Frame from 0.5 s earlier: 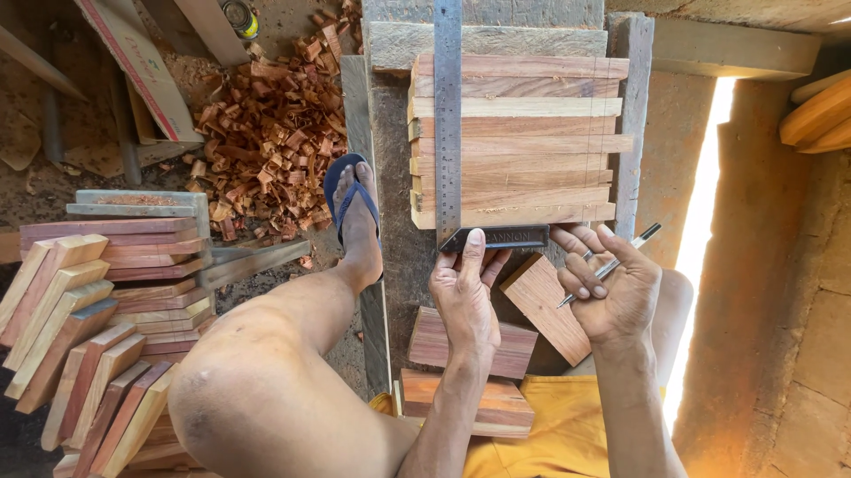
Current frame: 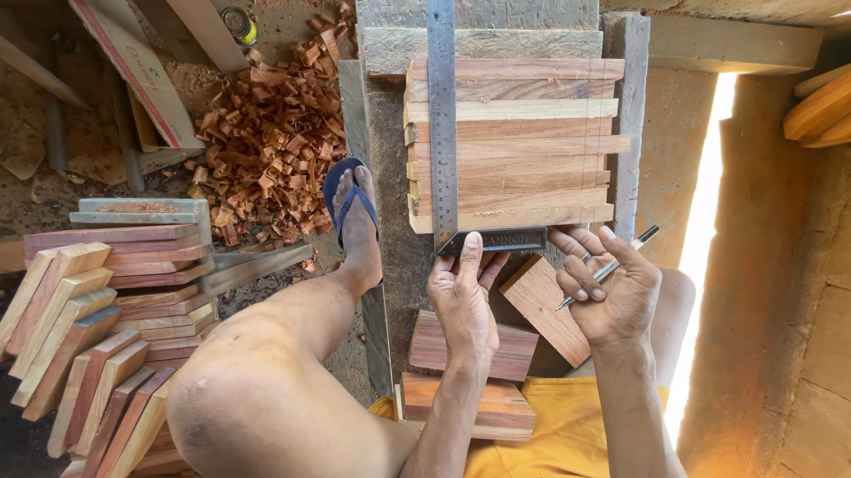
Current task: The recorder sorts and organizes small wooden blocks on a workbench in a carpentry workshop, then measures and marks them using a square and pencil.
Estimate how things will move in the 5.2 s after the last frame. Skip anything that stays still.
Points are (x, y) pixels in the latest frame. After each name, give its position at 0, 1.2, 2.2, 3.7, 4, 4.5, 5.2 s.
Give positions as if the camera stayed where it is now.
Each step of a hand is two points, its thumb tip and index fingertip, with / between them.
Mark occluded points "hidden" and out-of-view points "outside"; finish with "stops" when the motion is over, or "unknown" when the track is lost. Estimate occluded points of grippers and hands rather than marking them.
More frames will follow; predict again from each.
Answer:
steel try square with black handle: (443, 149) (465, 163) (563, 148) (570, 124) stops
left hand: (472, 240)/(475, 233) (508, 269)/(498, 256) (583, 229)/(593, 182) (587, 191)/(591, 134) stops
right hand: (611, 231)/(573, 227) (617, 232)/(576, 226) (574, 248)/(562, 246) (573, 234)/(560, 226) stops

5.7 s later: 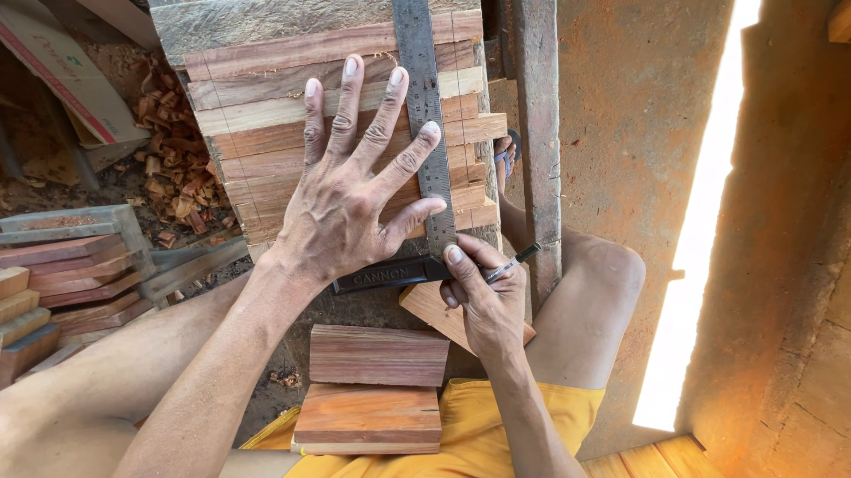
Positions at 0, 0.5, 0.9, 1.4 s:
black and silver pen: (499, 274) (490, 274) (486, 277) (481, 279)
right hand: (454, 253)/(444, 239) (454, 253)/(441, 251) (447, 256)/(434, 256) (433, 265)/(421, 261)

